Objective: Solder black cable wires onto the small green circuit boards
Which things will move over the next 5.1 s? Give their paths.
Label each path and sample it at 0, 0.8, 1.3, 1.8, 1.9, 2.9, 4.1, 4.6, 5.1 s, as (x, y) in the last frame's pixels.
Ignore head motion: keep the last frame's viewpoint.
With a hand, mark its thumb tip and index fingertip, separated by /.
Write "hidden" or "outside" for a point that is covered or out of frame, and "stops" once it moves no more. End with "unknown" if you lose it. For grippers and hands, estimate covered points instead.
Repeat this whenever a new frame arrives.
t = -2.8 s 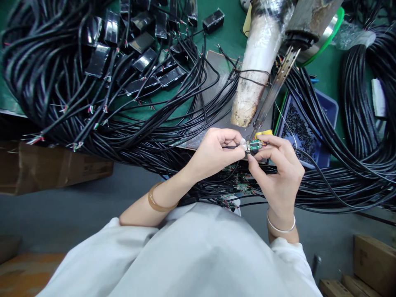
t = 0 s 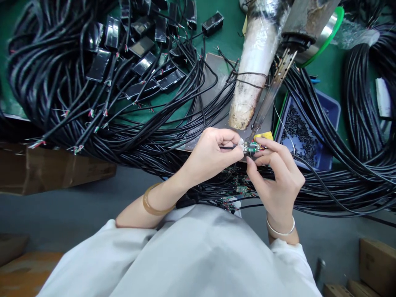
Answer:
small green circuit board with attached cable: (252, 148) (253, 148) (253, 146) (250, 146) (251, 148) (247, 176) (222, 176) hidden hidden
black cable with rectangular module: (227, 148) (227, 148) (225, 145) (225, 145) (225, 148) (216, 180) hidden hidden hidden
small green circuit board with attached cable: hidden hidden hidden hidden hidden hidden (262, 177) (256, 160) (254, 156)
thin silver solder wire: (285, 128) (284, 128) (285, 127) (283, 129) (285, 130) (282, 141) (288, 141) (291, 136) (290, 137)
left hand: (243, 151)/(242, 157) (243, 150)/(241, 157) (244, 147)/(245, 153) (241, 149)/(241, 155) (241, 152)/(241, 159) (238, 180)/(239, 179) unknown
right hand: (251, 161)/(254, 168) (250, 159)/(254, 167) (254, 156)/(258, 163) (252, 156)/(255, 162) (255, 157)/(257, 160) (253, 178)/(255, 179) (266, 177)/(269, 179) (262, 161)/(262, 162) (260, 160)/(259, 160)

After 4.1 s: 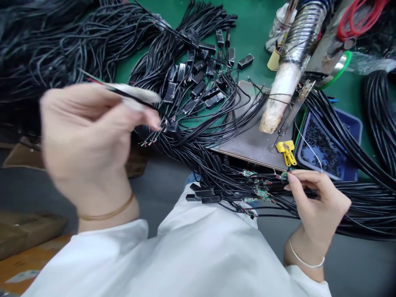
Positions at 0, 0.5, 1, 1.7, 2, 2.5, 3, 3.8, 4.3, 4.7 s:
small green circuit board with attached cable: (285, 177) (279, 161) (277, 158) (276, 164) (273, 161) (276, 157) (275, 155) (279, 151) stops
black cable with rectangular module: (127, 96) (250, 157) (251, 161) (252, 160) (250, 156) (250, 153) (250, 150) (255, 147) stops
thin silver solder wire: (309, 146) (311, 142) (310, 142) (307, 145) (297, 149) (306, 141) (306, 139) (309, 134) (310, 133) (308, 136)
left hand: (169, 108)/(169, 107) (268, 159)/(269, 161) (264, 161)/(270, 158) (265, 159)/(265, 163) (264, 156)/(264, 160) (266, 156)/(266, 160) (264, 154)/(267, 159) (268, 149)/(270, 154) stops
right hand: (289, 177)/(291, 178) (285, 162)/(285, 163) (283, 162)/(282, 162) (299, 168)/(296, 166) (295, 178)/(304, 173) (279, 165)/(281, 167) (279, 163)/(281, 168) (280, 161)/(282, 163) (278, 161)/(281, 163) (278, 164)/(281, 166)

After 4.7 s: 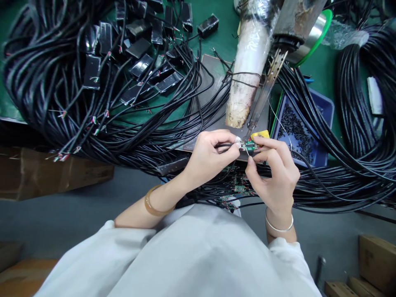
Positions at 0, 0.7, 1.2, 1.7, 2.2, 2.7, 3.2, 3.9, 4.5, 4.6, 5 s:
small green circuit board with attached cable: (250, 147) (251, 150) (252, 146) (250, 150) (251, 146) (252, 145) (252, 149) (252, 146) (252, 153) (254, 156) (256, 169)
black cable with rectangular module: (222, 145) (222, 150) (223, 147) (221, 149) (222, 145) (222, 143) (221, 147) (224, 144) (221, 148) (222, 151) (223, 174)
thin silver solder wire: (282, 126) (280, 127) (282, 122) (280, 127) (281, 122) (283, 117) (281, 122) (283, 117) (288, 122) (293, 124) (275, 123)
left hand: (237, 146)/(242, 150) (241, 153)/(244, 156) (241, 149)/(244, 153) (240, 151)/(242, 158) (240, 149)/(244, 154) (238, 147)/(245, 152) (242, 149)/(238, 160) (241, 148)/(246, 154) (240, 151)/(237, 162) (243, 155)/(245, 156) (246, 179)/(244, 177)
right hand: (251, 160)/(253, 164) (252, 159)/(256, 164) (251, 156)/(255, 160) (251, 159)/(254, 164) (250, 156)/(253, 160) (251, 156)/(254, 161) (253, 157)/(256, 162) (248, 153)/(252, 157) (252, 164)/(253, 168) (255, 167)/(256, 169) (256, 158)/(264, 160)

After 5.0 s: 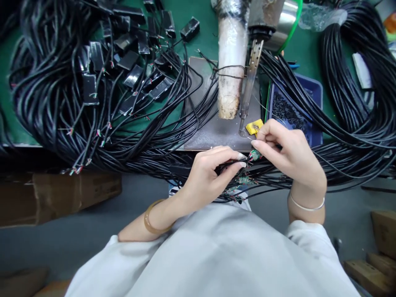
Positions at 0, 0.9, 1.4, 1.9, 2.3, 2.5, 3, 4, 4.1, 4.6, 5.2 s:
small green circuit board with attached cable: (254, 154) (255, 150) (251, 159) (250, 152) (253, 150) (254, 146) (254, 146) (250, 148) (249, 149) (250, 151) (254, 152)
black cable with rectangular module: (225, 164) (227, 160) (226, 160) (226, 155) (227, 152) (227, 151) stops
thin silver solder wire: (265, 109) (268, 124) (295, 116) (285, 95) (282, 99) (293, 107) (266, 118) (265, 126) (268, 125) (270, 127) (266, 123)
left hand: (246, 165)/(245, 164) (244, 156)/(241, 165) (246, 160)/(241, 164) (240, 156)/(234, 158) (245, 151)/(240, 158) (249, 148)/(240, 157) (244, 148)/(240, 155) (244, 148)/(239, 157) (245, 149)/(239, 158) (244, 153)/(239, 161) (246, 152)/(241, 160)
right hand: (253, 144)/(261, 145) (242, 165)/(242, 155) (289, 147)/(287, 147) (283, 132)/(287, 132) (290, 132)/(290, 131) (312, 129)/(315, 131) (256, 149)/(253, 150) (252, 154)/(249, 152) (256, 154)/(253, 151) (258, 155)/(248, 149) (260, 152)/(258, 151)

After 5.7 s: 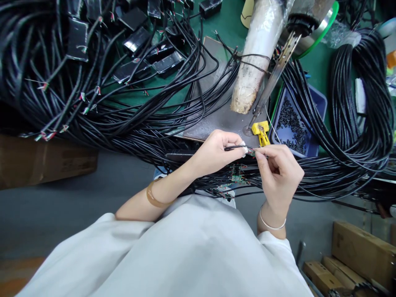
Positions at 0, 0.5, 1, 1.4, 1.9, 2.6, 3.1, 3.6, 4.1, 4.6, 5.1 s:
small green circuit board with attached cable: (254, 153) (253, 151) (255, 143) (251, 137) (252, 135) (252, 136) (251, 140) (248, 139) (249, 138) (249, 137) (253, 133)
black cable with rectangular module: (232, 147) (230, 147) (231, 138) (226, 134) (226, 134) (227, 133) (228, 137) (228, 139) (229, 138) stops
thin silver solder wire: (273, 127) (276, 133) (274, 124) (274, 119) (272, 114) (271, 115) (273, 117) (269, 118) (269, 117) (270, 116) (273, 115)
left hand: (248, 151)/(240, 158) (248, 152)/(239, 158) (246, 145)/(242, 145) (245, 133)/(244, 140) (243, 132)/(242, 138) (244, 131)/(241, 141) (242, 135)/(240, 145) (233, 143)/(238, 142) (236, 137)/(238, 139) (241, 137)/(241, 137) (244, 135)/(243, 135)
right hand: (259, 154)/(255, 153) (261, 160)/(261, 151) (255, 155)/(259, 152) (253, 147)/(253, 147) (253, 143)/(254, 143) (252, 144)/(254, 146) (250, 150)/(253, 152) (254, 146)/(253, 147) (253, 145)/(254, 148) (253, 143)/(254, 146) (254, 140)/(254, 142)

